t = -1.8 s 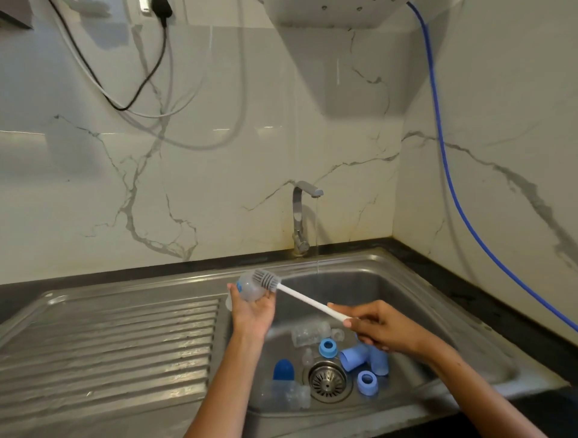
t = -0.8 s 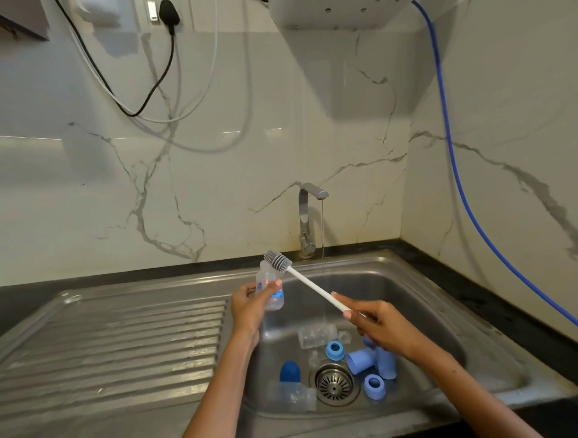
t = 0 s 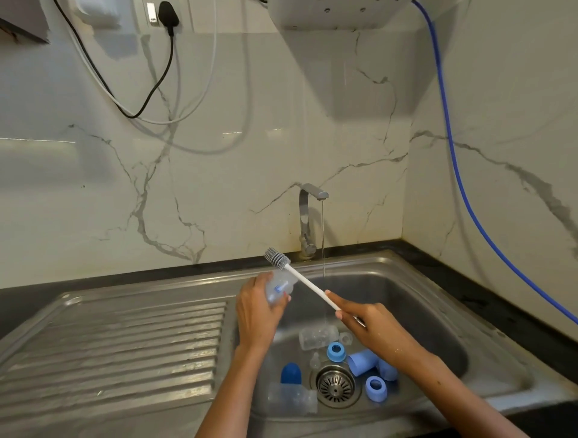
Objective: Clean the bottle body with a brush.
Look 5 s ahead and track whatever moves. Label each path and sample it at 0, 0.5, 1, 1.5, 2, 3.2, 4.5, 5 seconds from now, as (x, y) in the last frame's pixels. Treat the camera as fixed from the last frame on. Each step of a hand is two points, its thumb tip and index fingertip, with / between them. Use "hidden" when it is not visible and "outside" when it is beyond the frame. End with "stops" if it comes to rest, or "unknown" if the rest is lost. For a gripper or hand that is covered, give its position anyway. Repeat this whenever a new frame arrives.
white and grey bottle brush: (320, 293) (320, 301) (328, 302) (338, 301) (348, 295) (331, 319) (318, 333) (323, 327)
clear baby bottle with blue print: (280, 285) (258, 276) (275, 284) (283, 282) (287, 287) (272, 294) (262, 300) (262, 293)
left hand: (288, 294)/(270, 274) (274, 277)/(255, 272) (292, 293)/(274, 276) (293, 291)/(274, 273) (299, 299)/(285, 271) (265, 280)/(266, 278) (260, 275)/(264, 278) (265, 277)/(263, 275)
right hand: (337, 311)/(325, 285) (340, 317)/(326, 296) (345, 315)/(332, 297) (357, 313)/(343, 296) (368, 309)/(355, 291) (354, 330)/(338, 315) (331, 337)/(313, 324) (337, 331)/(319, 321)

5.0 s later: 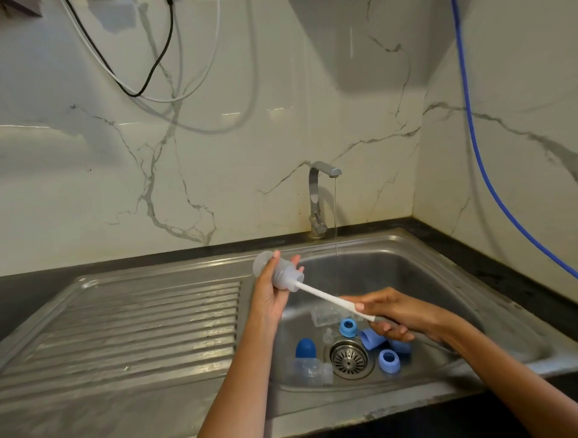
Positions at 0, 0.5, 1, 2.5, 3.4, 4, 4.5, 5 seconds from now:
white and grey bottle brush: (341, 303) (342, 298) (333, 307) (340, 280) (341, 285) (355, 297) (344, 303) (352, 297)
clear baby bottle with blue print: (278, 272) (282, 261) (282, 282) (285, 264) (284, 266) (285, 261) (292, 278) (274, 261)
left hand: (281, 255)/(278, 254) (269, 253)/(280, 252) (289, 265)/(282, 271) (279, 257)/(282, 261) (279, 256)/(281, 260) (271, 252)/(279, 256) (288, 265)/(289, 270) (264, 250)/(266, 258)
right hand: (356, 307)/(337, 298) (355, 302)/(336, 291) (349, 310)/(334, 299) (355, 289)/(341, 267) (356, 293)/(343, 271) (368, 300)/(349, 296) (355, 307)/(338, 296) (362, 300)/(344, 293)

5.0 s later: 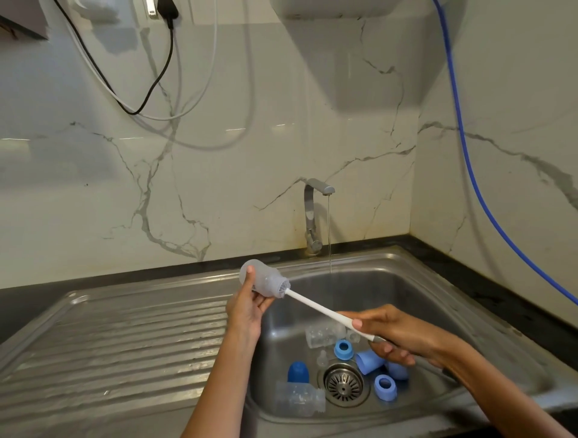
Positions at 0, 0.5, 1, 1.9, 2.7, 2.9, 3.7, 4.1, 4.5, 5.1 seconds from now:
white and grey bottle brush: (341, 319) (324, 314) (337, 316) (348, 314) (376, 298) (374, 300) (375, 308) (376, 310) stops
clear baby bottle with blue print: (265, 279) (264, 282) (264, 274) (243, 282) (331, 272) (331, 272) (324, 267) (323, 269) (326, 261) (324, 264)
left hand: (254, 268)/(256, 275) (262, 273)/(259, 277) (250, 267)/(258, 270) (239, 278)/(239, 283) (345, 279)/(325, 261) (330, 261)/(326, 262) (320, 263)/(332, 269) (317, 262)/(334, 265) (319, 258)/(328, 264) (318, 261)/(326, 267)
right hand: (352, 322)/(333, 314) (340, 322)/(324, 298) (348, 317)/(329, 309) (365, 321)/(352, 315) (386, 300)/(383, 300) (384, 302)/(381, 305) (383, 309)/(391, 322) (383, 310)/(387, 321) (384, 310)/(389, 322) (385, 314)/(384, 321)

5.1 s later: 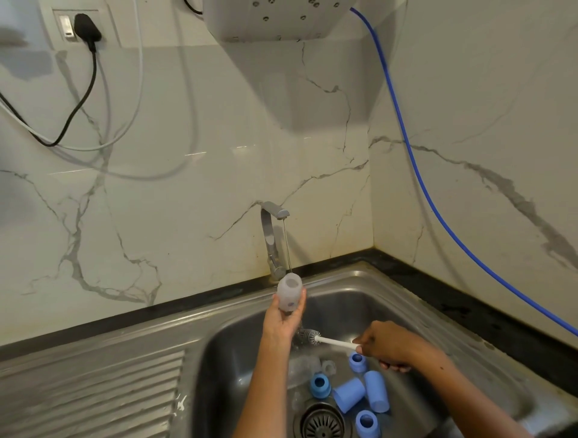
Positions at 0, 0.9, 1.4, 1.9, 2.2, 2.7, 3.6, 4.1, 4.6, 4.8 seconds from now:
white and grey bottle brush: (348, 345) (348, 352) (350, 355) (355, 350) (351, 356) (334, 360) (204, 357) (187, 375) (177, 373) (175, 375)
clear baby bottle with blue print: (289, 293) (295, 294) (290, 302) (288, 297) (285, 316) (272, 351) (74, 362) outside outside outside
left hand: (281, 291)/(292, 295) (288, 293)/(302, 301) (278, 299)/(290, 302) (290, 295)/(283, 298) (301, 325)/(273, 301) (278, 350)/(258, 333) (46, 377)/(8, 358) outside outside outside
right hand: (357, 345)/(358, 351) (356, 349)/(359, 353) (360, 354)/(360, 358) (361, 350)/(365, 356) (360, 352)/(364, 362) (341, 359)/(339, 362) (207, 371)/(209, 374) (190, 389)/(188, 390) (178, 387)/(178, 383) (179, 389)/(177, 386)

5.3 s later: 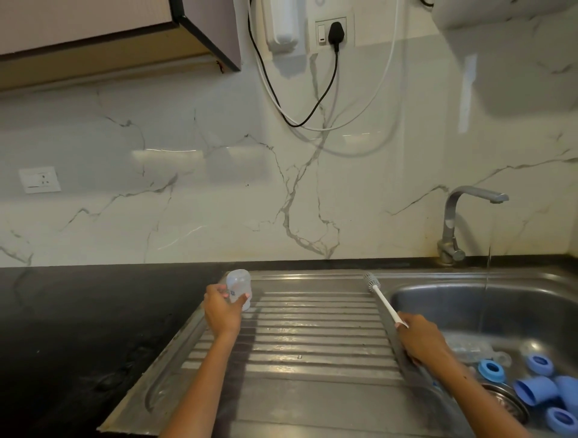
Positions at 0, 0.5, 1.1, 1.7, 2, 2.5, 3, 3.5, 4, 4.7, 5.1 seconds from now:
white and grey bottle brush: (394, 313) (506, 330) (571, 346) (570, 351) (562, 348) (546, 323) (547, 304) (537, 320) (529, 318) (539, 326) (535, 326)
clear baby bottle: (451, 401) (451, 401) (457, 406) (459, 371) (476, 315) (451, 303) (486, 315) (428, 289) (445, 296) (435, 291) (421, 288)
left hand: (246, 294)/(226, 289) (402, 302)/(386, 291) (475, 410)/(469, 390) (496, 365)/(471, 351) (489, 303)/(483, 317) (471, 293)/(456, 305) (505, 302)/(497, 312) (445, 284)/(440, 292) (464, 292)/(459, 298) (453, 286)/(448, 295) (435, 285)/(430, 290)
right hand: (398, 322)/(390, 320) (526, 344)/(519, 353) outside outside outside/(571, 362) (566, 333)/(547, 316) (565, 318)/(549, 297) (557, 329)/(534, 311) (548, 329)/(525, 309) (561, 338)/(537, 320) (555, 336)/(532, 319)

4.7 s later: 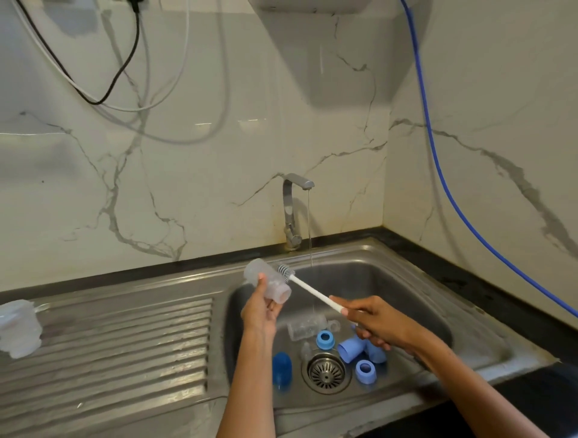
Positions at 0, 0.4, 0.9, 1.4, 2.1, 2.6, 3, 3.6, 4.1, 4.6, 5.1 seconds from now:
white and grey bottle brush: (327, 301) (323, 302) (319, 294) (312, 289) (323, 300) (323, 303) (322, 306) (326, 301) (328, 297) (330, 306) (324, 311)
clear baby bottle: (267, 280) (256, 279) (272, 281) (273, 279) (261, 280) (263, 277) (259, 289) (258, 278) (261, 274) (262, 285) (252, 286)
left hand: (269, 276)/(272, 283) (255, 277)/(259, 281) (269, 271)/(278, 279) (272, 276)/(273, 280) (259, 278)/(265, 283) (262, 276)/(267, 279) (266, 273)/(268, 282) (257, 276)/(261, 280) (259, 273)/(267, 275) (260, 270)/(267, 275) (246, 276)/(258, 278)
right hand: (340, 309)/(326, 295) (335, 308)/(321, 296) (332, 305)/(320, 287) (324, 300)/(312, 283) (335, 306)/(321, 291) (333, 307)/(319, 294) (334, 313)/(319, 296) (338, 307)/(324, 292) (339, 303)/(324, 287) (340, 310)/(325, 296) (333, 313)/(319, 308)

